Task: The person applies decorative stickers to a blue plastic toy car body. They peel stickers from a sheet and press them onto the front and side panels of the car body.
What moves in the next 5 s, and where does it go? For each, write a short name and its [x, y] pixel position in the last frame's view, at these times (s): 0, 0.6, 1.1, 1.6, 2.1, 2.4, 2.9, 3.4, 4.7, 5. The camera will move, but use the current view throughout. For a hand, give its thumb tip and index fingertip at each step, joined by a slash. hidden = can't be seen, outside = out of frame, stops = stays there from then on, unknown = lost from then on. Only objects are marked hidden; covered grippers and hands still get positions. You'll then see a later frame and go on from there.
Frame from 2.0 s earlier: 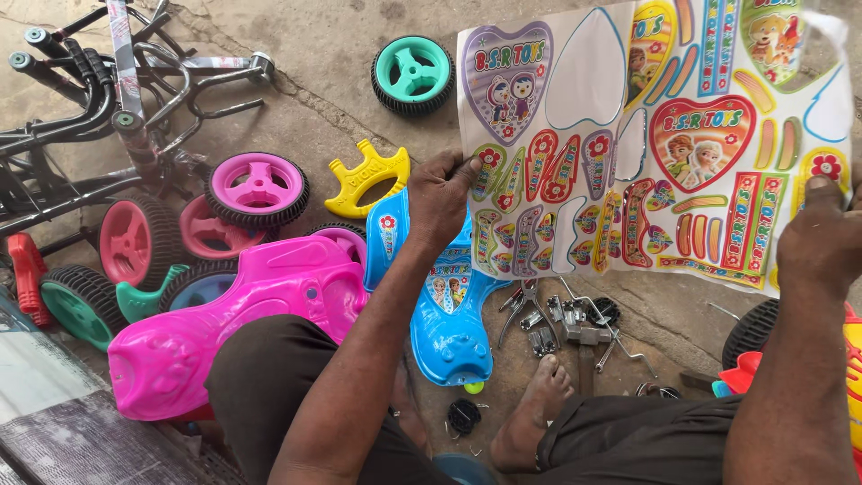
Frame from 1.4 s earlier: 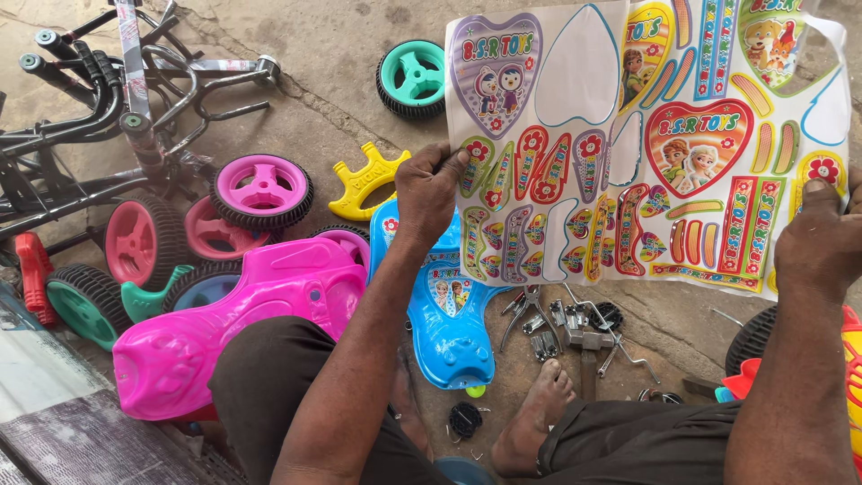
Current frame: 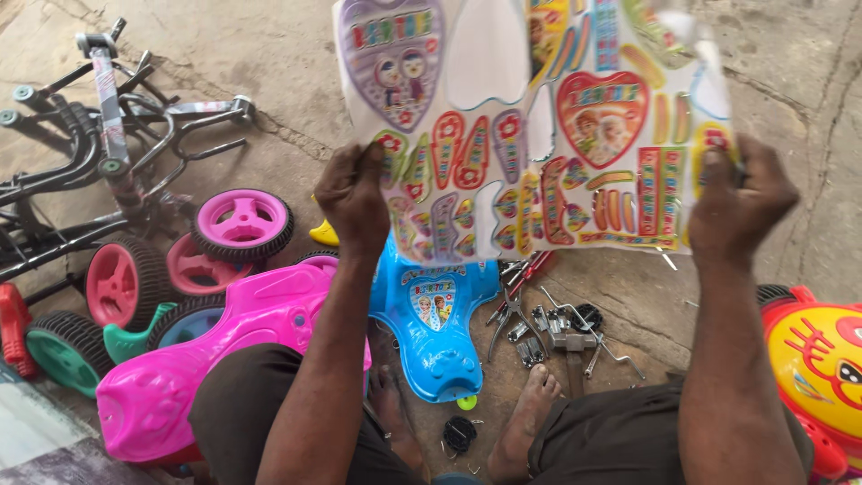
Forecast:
colorful sticker sheet: [539, 124] [526, 143] [527, 154] [522, 161] [492, 172] [490, 172] [491, 170] [508, 172] [512, 178] [514, 186]
left hand: [376, 146]/[377, 148] [356, 147]/[355, 137] [382, 158]/[381, 150] [380, 164]/[381, 158] [374, 177]/[370, 170] [390, 187]/[384, 178] [385, 195]/[379, 188] [371, 195]/[360, 180] [353, 189]/[342, 176] [356, 190]/[346, 177]
right hand: [721, 160]/[726, 146] [708, 163]/[710, 154] [690, 172]/[691, 163] [679, 181]/[679, 165] [640, 182]/[641, 172] [610, 177]/[608, 170] [613, 182]/[620, 175] [651, 185]/[657, 176] [669, 180]/[678, 172] [665, 182]/[673, 180]

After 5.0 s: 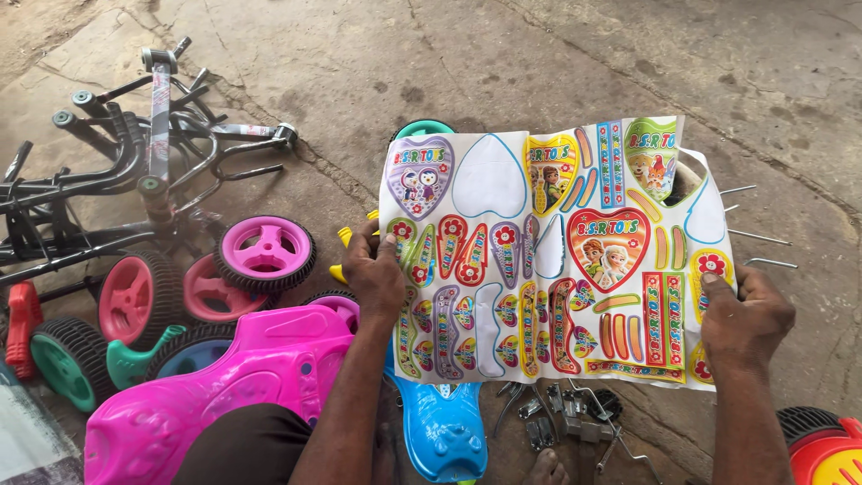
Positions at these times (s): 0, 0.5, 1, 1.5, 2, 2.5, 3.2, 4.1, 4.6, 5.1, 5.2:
colorful sticker sheet: [550, 256] [547, 257] [589, 288] [693, 334] [674, 353] [631, 358] [543, 338] [553, 323] [549, 323] [552, 327] [553, 329]
left hand: [389, 236]/[382, 220] [395, 235]/[390, 223] [467, 267]/[466, 255] [588, 359]/[586, 352] [537, 319]/[535, 309] [518, 340]/[516, 334] [463, 299]/[467, 297] [478, 345]/[487, 345] [469, 335]/[471, 329] [483, 350]/[484, 340] [485, 355]/[486, 346]
right hand: [707, 276]/[716, 275] [700, 275]/[711, 264] [743, 297]/[756, 296] [837, 355]/[850, 352] [849, 384]/[859, 379] [783, 353]/[793, 346] [514, 356]/[515, 326] [513, 331]/[510, 319] [485, 363]/[490, 340] [491, 362]/[495, 354] [495, 362]/[497, 360]

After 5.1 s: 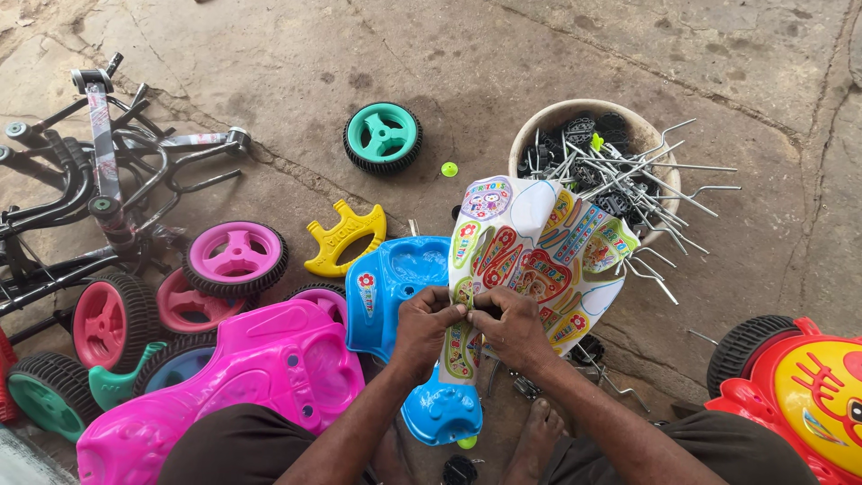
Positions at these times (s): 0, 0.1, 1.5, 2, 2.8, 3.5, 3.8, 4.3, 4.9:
colorful sticker sheet: [525, 272] [527, 273] [500, 274] [494, 277] [495, 279] [494, 267] [493, 268] [490, 272] [480, 276]
left hand: [464, 305]/[464, 296] [466, 309]/[466, 302] [379, 277]/[379, 263] [370, 279]/[371, 272] [375, 277]/[380, 271] [375, 275]/[384, 267] [364, 277]/[364, 267] stops
right hand: [473, 315]/[477, 308] [477, 314]/[479, 313] [585, 261]/[584, 254] [582, 260]/[582, 252] [565, 262]/[565, 255] [555, 265]/[548, 258] [584, 254]/[579, 244] [607, 285]/[629, 291] [600, 278]/[580, 295]

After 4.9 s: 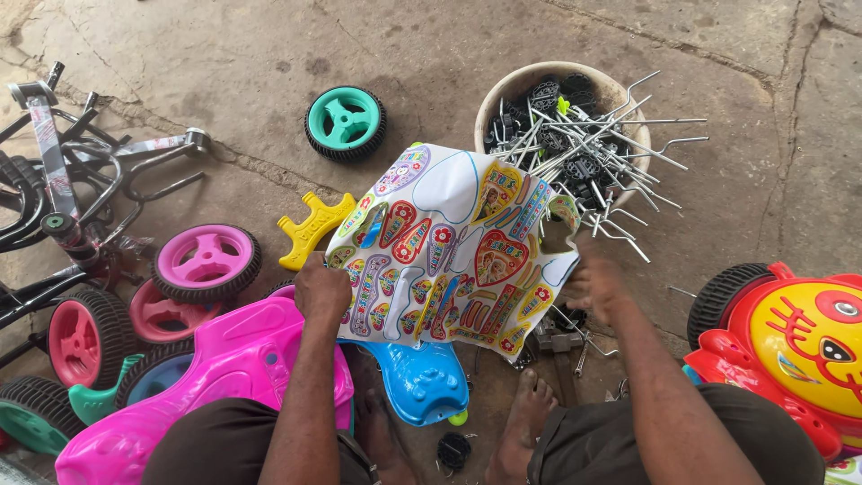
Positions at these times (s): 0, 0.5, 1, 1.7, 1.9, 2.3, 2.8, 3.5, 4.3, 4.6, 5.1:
colorful sticker sheet: [451, 253] [463, 238] [524, 227] [519, 215] [517, 214] [514, 206] [511, 211] [515, 214] [513, 213] [541, 200] [530, 204]
left hand: [335, 270]/[329, 260] [329, 266]/[326, 254] [368, 256]/[372, 243] [368, 255]/[374, 240] [361, 250]/[365, 235] [357, 249]/[361, 235] [357, 250]/[359, 233] [358, 247]/[361, 232] [362, 248]/[364, 231] [390, 260]/[396, 250] [388, 259]/[395, 246]
right hand: [569, 243]/[554, 262] [570, 243]/[574, 246] [678, 204]/[691, 203] [674, 188]/[690, 198] [668, 188]/[682, 196] [668, 192]/[673, 196] [664, 193]/[668, 192] [663, 194]/[666, 195] [664, 195]/[666, 200] [676, 196]/[674, 192] [670, 194]/[671, 188]

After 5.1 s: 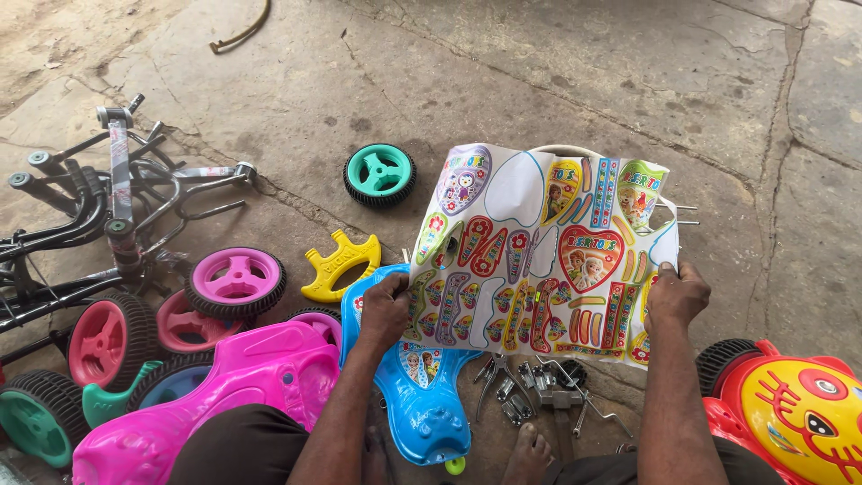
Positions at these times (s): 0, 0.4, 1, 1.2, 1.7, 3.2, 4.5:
colorful sticker sheet: [541, 256] [517, 291] [542, 324] [555, 329] [531, 308] [545, 300] [554, 301]
blue plastic toy car body: [419, 361] [419, 361] [419, 361] [419, 361] [419, 361] [419, 361] [415, 319]
left hand: [409, 291]/[415, 280] [422, 310]/[429, 294] [465, 304]/[474, 286] [478, 293]/[487, 271] [447, 311]/[459, 312] [372, 337]/[363, 335] [379, 341]/[401, 339]
right hand: [664, 261]/[664, 256] [621, 257]/[631, 245] [561, 336]/[557, 306] [551, 367]/[565, 322] [473, 376]/[477, 342] [557, 295]/[566, 288] [567, 294]/[573, 282]

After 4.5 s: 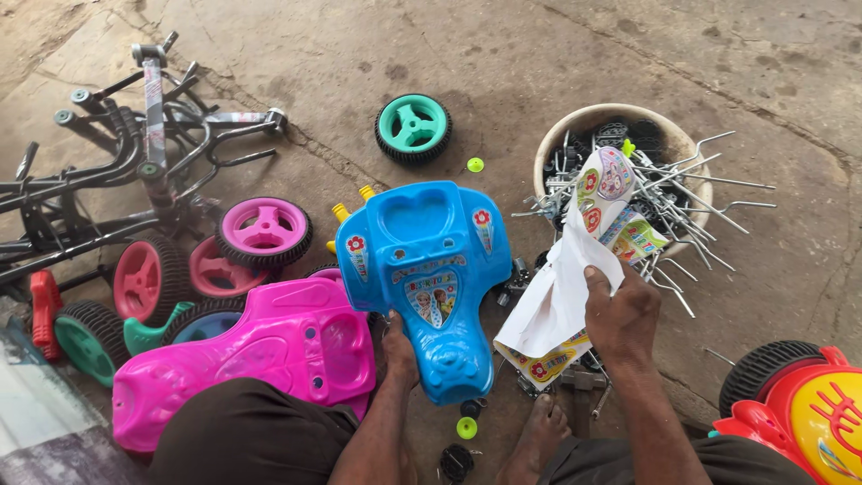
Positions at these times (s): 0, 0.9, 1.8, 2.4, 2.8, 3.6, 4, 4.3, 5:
colorful sticker sheet: [576, 276] [570, 275] [574, 275] [569, 274] [570, 275] [588, 279] [588, 281] [584, 282] [598, 288]
blue plastic toy car body: [428, 280] [438, 279] [437, 281] [448, 287] [447, 287] [444, 266] [390, 279] [444, 291] [432, 277]
left hand: [390, 299]/[414, 298] [394, 293]/[427, 287] [386, 293]/[402, 285] [401, 290]/[424, 298] [401, 292]/[417, 302] [391, 254]/[392, 259] [401, 226]/[373, 202] [425, 256]/[417, 257] [386, 315]/[398, 323]
right hand: [592, 270]/[601, 257] [591, 270]/[600, 258] [588, 270]/[599, 261] [588, 269]/[599, 259] [588, 272]/[600, 262] [618, 266]/[628, 254] [630, 266]/[640, 257] [623, 265]/[634, 259] [642, 269]/[649, 263]

